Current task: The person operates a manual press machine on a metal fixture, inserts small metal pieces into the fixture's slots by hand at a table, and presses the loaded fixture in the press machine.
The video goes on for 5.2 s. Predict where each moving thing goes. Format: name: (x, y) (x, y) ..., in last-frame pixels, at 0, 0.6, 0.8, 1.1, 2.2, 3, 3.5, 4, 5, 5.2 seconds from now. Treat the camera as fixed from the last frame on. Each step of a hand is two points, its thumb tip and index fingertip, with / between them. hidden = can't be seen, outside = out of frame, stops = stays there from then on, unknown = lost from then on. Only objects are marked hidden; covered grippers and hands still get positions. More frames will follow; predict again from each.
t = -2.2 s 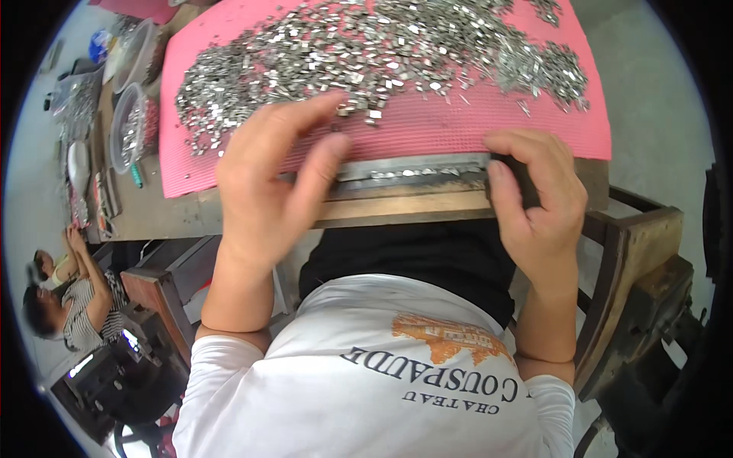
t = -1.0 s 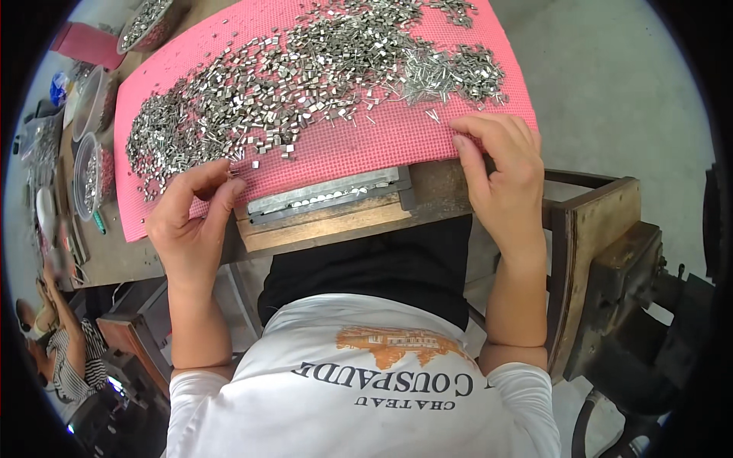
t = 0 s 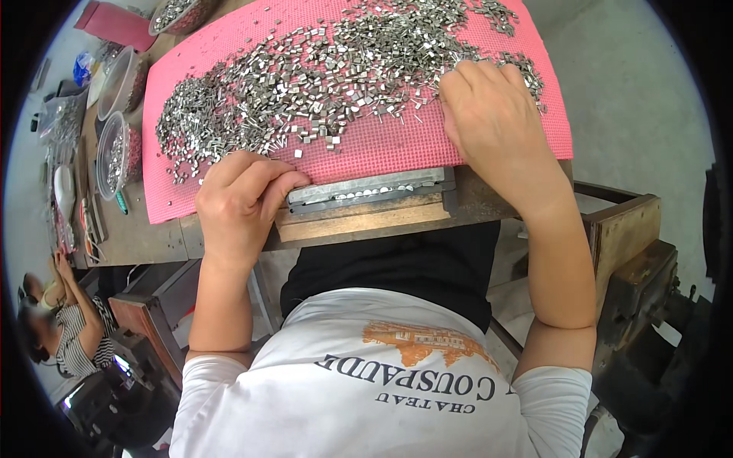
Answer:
left hand: (297, 175)/(285, 172) (285, 170)/(285, 163) (311, 178)/(316, 172) (344, 183)/(346, 178) (367, 192)/(377, 177) (403, 115)/(389, 113) (401, 126)/(391, 120) (391, 125)/(383, 117) (373, 186)/(378, 177) (375, 186)/(382, 176)
right hand: (452, 102)/(455, 102) (415, 186)/(419, 182) (413, 185)/(419, 178) (416, 183)/(419, 176) (443, 172)/(441, 149) (487, 125)/(486, 117) (480, 123)/(472, 114) (474, 117)/(468, 114) (442, 183)/(445, 178) (432, 186)/(433, 178)

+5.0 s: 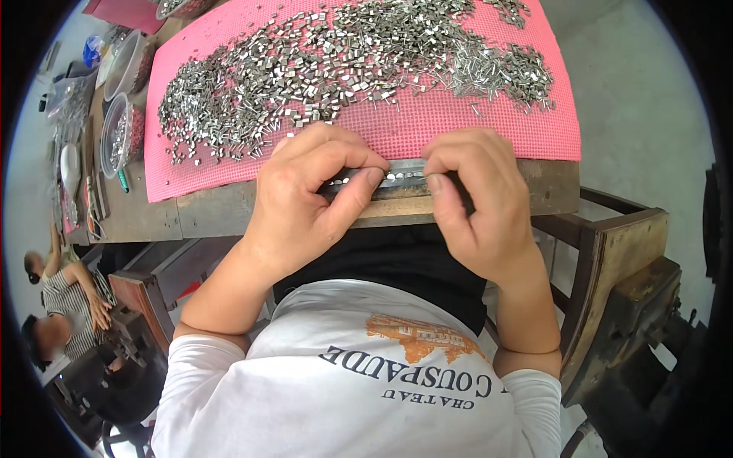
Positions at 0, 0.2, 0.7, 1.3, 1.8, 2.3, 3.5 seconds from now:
hinged steel slotted fixture: (392, 175) (392, 175) (392, 175) (392, 175) (392, 175) (405, 176) (508, 339)
silver linked watchband segment: (396, 175) (396, 175) (396, 175) (396, 175) (403, 174) (409, 174) (513, 344)
left hand: (367, 175)/(372, 166) (369, 175)/(376, 165) (379, 177)/(382, 169) (380, 173)/(382, 167) (376, 183)/(392, 167) (378, 187)/(392, 162) (498, 338)/(549, 336)
right hand: (437, 176)/(440, 170) (427, 179)/(427, 169) (424, 178)/(427, 168) (420, 184)/(417, 169) (424, 184)/(417, 167) (425, 198)/(437, 142) (503, 356)/(483, 304)

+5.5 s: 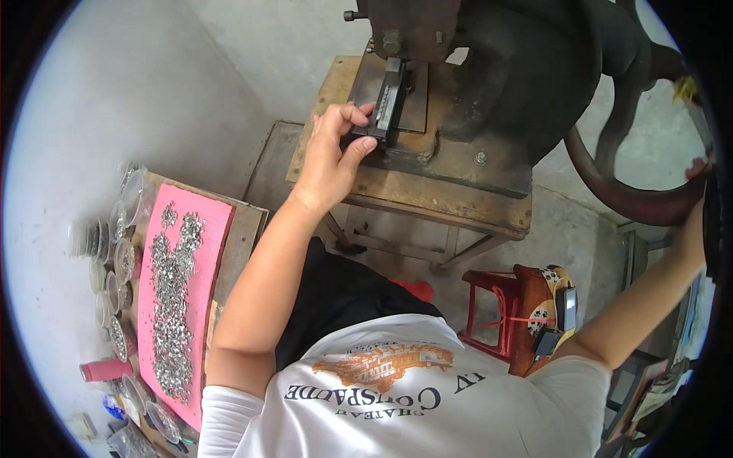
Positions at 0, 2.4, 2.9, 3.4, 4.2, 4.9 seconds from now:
hinged steel slotted fixture: (389, 101) (386, 87) (386, 78) (378, 115) (221, 272) (230, 284)
large iron press handwheel: (644, 120) hidden (649, 126) (588, 169) (520, 98) (520, 98)
silver linked watchband segment: (384, 103) hidden hidden hidden (218, 272) (227, 282)
left hand: (367, 144)/(356, 125) (384, 129)/(356, 77) (402, 110)/(354, 61) (359, 146)/(350, 113) (228, 288)/(199, 276) (231, 319)/(209, 306)

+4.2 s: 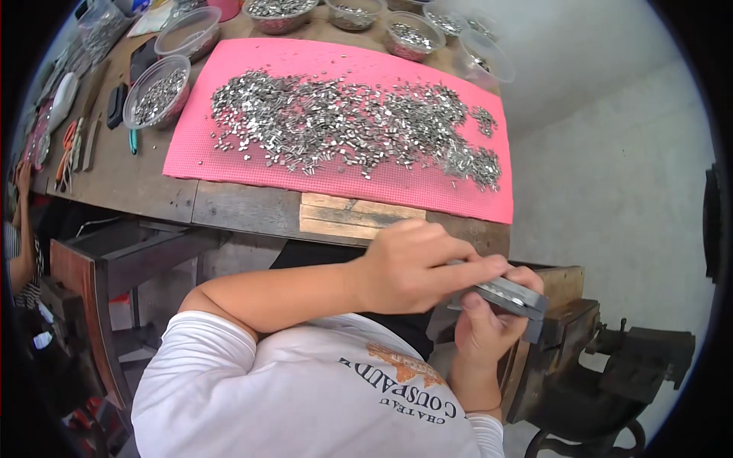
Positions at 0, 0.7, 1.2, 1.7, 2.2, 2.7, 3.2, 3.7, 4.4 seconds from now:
hinged steel slotted fixture: (499, 294) (405, 214) (389, 211) (395, 210) (406, 209) (391, 216) stops
silver linked watchband segment: (504, 295) (408, 210) (403, 207) (403, 207) (411, 206) (390, 200) (387, 201) (392, 201) (423, 175)
left hand: (458, 279)/(497, 267) (361, 235)/(374, 199) (170, 185)/(170, 149) (368, 218)/(395, 155) (391, 216)/(420, 195) (373, 196)/(394, 148) (373, 199)/(382, 149) (373, 200)/(384, 151) (379, 228)/(386, 175)
right hand: (465, 303)/(513, 275) (457, 213)/(451, 212) (435, 217)/(446, 217) (422, 226)/(429, 209) (414, 222)/(424, 207) (376, 233)/(396, 198) (364, 227)/(387, 189) (381, 217)/(397, 199) (439, 177)/(433, 161)

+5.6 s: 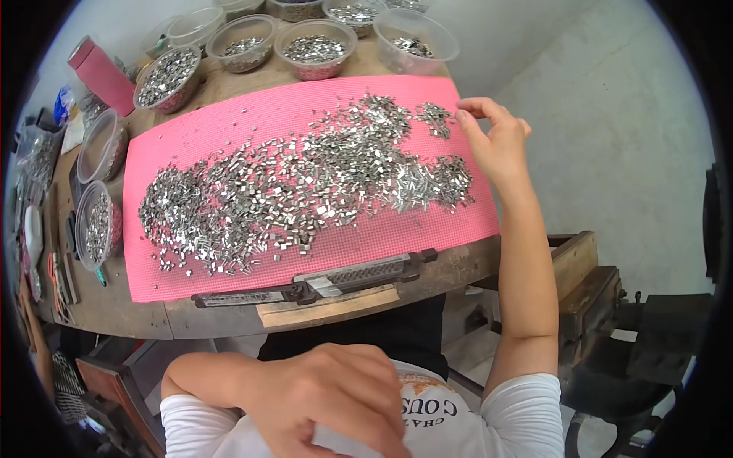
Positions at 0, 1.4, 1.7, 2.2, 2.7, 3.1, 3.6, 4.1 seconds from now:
small silver metal link: hidden (465, 130) (464, 151) (470, 178) (475, 198) (464, 222) (450, 246) (406, 266)
small silver metal link: hidden hidden hidden hidden (307, 111) (353, 178) hidden hidden
left hand: outside/(397, 457) (304, 111)/(290, 111) (295, 115)/(290, 108) (295, 122)/(291, 114) (305, 113)/(296, 111) (350, 179)/(350, 173) (344, 256)/(355, 243) (343, 252)/(354, 246)
right hand: (459, 115)/(461, 105) (465, 129)/(460, 119) (468, 150)/(455, 138) (469, 179)/(467, 168) (478, 196)/(475, 187) (468, 221)/(465, 210) (455, 245)/(455, 237) (410, 266)/(415, 261)

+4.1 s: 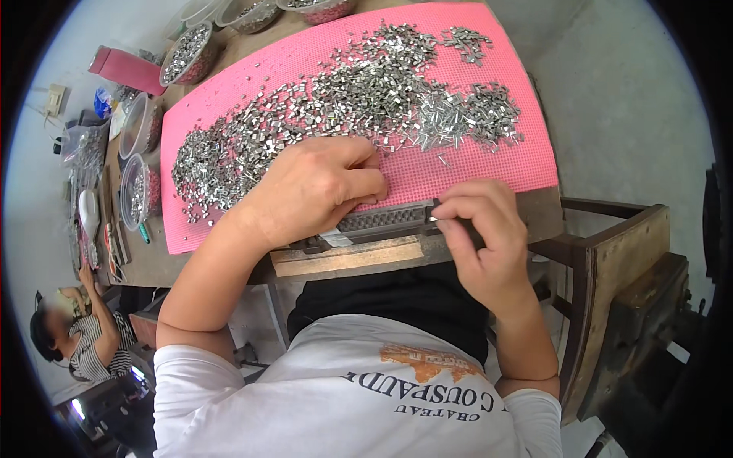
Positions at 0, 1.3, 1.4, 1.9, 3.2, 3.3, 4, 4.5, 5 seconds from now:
left hand: (364, 199)/(374, 193) (312, 82)/(307, 70) (309, 77)/(307, 64) (328, 70)/(331, 58) (368, 231)/(363, 219) (374, 231)/(371, 218) (388, 226)/(390, 215) (405, 230)/(426, 194) (223, 212)/(232, 190)
right hand: (441, 219)/(443, 213) (430, 155)/(430, 146) (420, 138)/(420, 129) (356, 47)/(357, 47) (418, 236)/(411, 218) (418, 236)/(412, 217) (428, 217)/(421, 204) (461, 212)/(453, 201) (421, 200)/(412, 187)

